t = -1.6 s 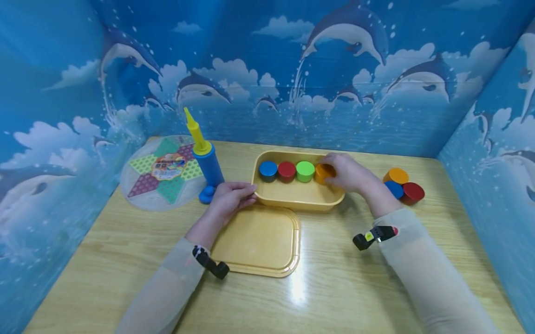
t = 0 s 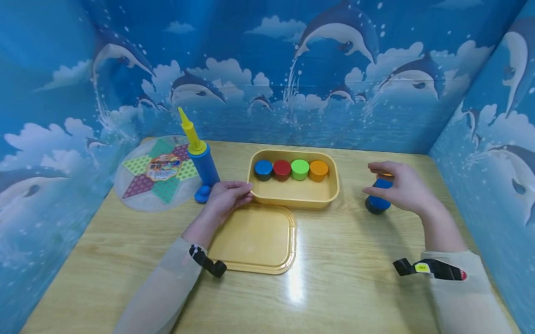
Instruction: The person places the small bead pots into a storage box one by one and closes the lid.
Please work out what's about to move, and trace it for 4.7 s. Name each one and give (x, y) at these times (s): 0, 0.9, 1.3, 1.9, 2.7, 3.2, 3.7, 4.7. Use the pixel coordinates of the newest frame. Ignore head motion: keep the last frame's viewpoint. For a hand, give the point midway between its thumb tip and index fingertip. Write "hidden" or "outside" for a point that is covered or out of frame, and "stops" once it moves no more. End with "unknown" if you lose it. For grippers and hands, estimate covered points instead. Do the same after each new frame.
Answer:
blue bead pot: (376, 203) (378, 202) (374, 204) (369, 204) (334, 183) (302, 180) (281, 185) (262, 188)
right hand: (365, 178) (383, 204) (376, 203) (367, 201) (331, 182) (300, 179) (277, 184) (260, 186)

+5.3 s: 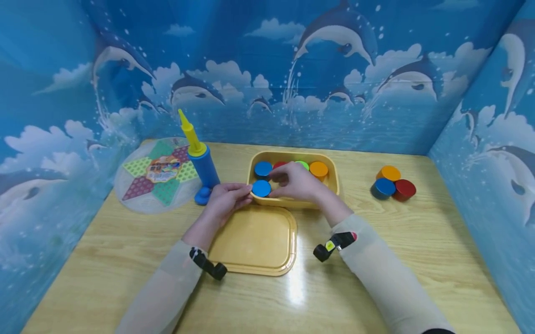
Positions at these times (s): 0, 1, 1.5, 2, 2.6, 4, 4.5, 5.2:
red bead pot: (404, 190) (404, 190) (404, 190) (404, 190) (409, 185) (326, 177) (294, 183) (282, 190)
right hand: (268, 186) (346, 171) (387, 173) (400, 186) (406, 181) (322, 177) (290, 184) (281, 188)

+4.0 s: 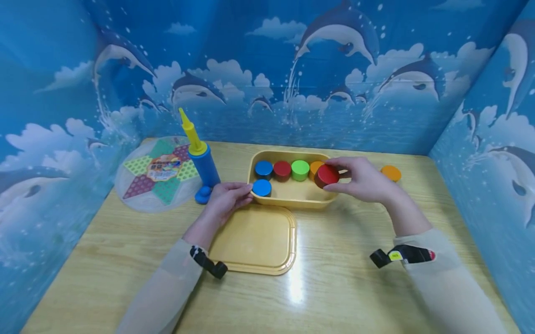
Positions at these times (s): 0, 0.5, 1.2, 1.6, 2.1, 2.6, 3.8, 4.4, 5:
red bead pot: (327, 176) (295, 183) (282, 189) stops
right hand: (323, 176) (291, 183) (281, 188) (281, 189) (281, 188) (292, 182) (381, 171) (389, 186) (383, 186)

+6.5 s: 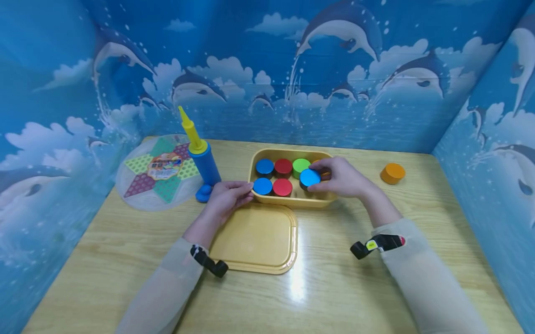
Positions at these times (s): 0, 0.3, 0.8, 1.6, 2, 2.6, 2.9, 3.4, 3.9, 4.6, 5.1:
blue bead pot: (309, 179) (306, 184) (303, 187) stops
orange bead pot: (393, 173) (393, 173) (393, 173) (393, 173) (393, 173) (393, 173) (393, 173) (394, 173) (393, 173) (371, 166) (345, 169)
right hand: (308, 179) (305, 183) (302, 186) (305, 184) (318, 176) (356, 160) (380, 153) (393, 166) (392, 168) (368, 162) (343, 168)

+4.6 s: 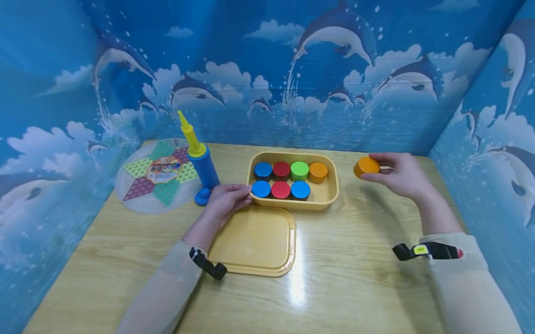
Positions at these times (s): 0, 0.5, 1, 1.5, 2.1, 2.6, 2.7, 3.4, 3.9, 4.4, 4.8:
orange bead pot: (366, 168) (341, 171) (328, 177) (324, 182) (321, 189) stops
right hand: (364, 164) (340, 170) (327, 176) (320, 181) (318, 190) (316, 191) (315, 192) (315, 192) (317, 189) (319, 183) (327, 177)

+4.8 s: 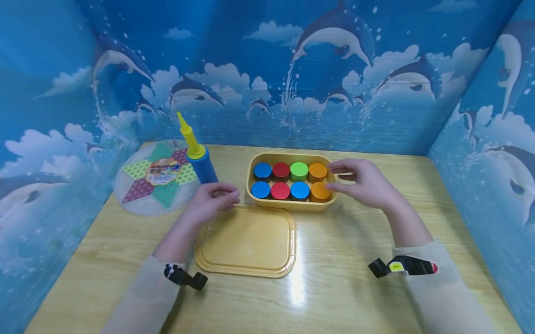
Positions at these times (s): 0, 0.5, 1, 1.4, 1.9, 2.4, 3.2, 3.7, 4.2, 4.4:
yellow storage box lid: (246, 241) (246, 241) (246, 241) (246, 241) (245, 243) (246, 243) (262, 222) (288, 196) (295, 181) (296, 175)
left hand: (236, 192) (212, 202) (195, 217) (195, 222) (200, 223) (201, 224) (210, 200) (235, 179) (244, 168) (240, 164)
right hand: (326, 177) (325, 198) (310, 226) (302, 229) (296, 233) (297, 231) (320, 212) (339, 188) (347, 168) (353, 163)

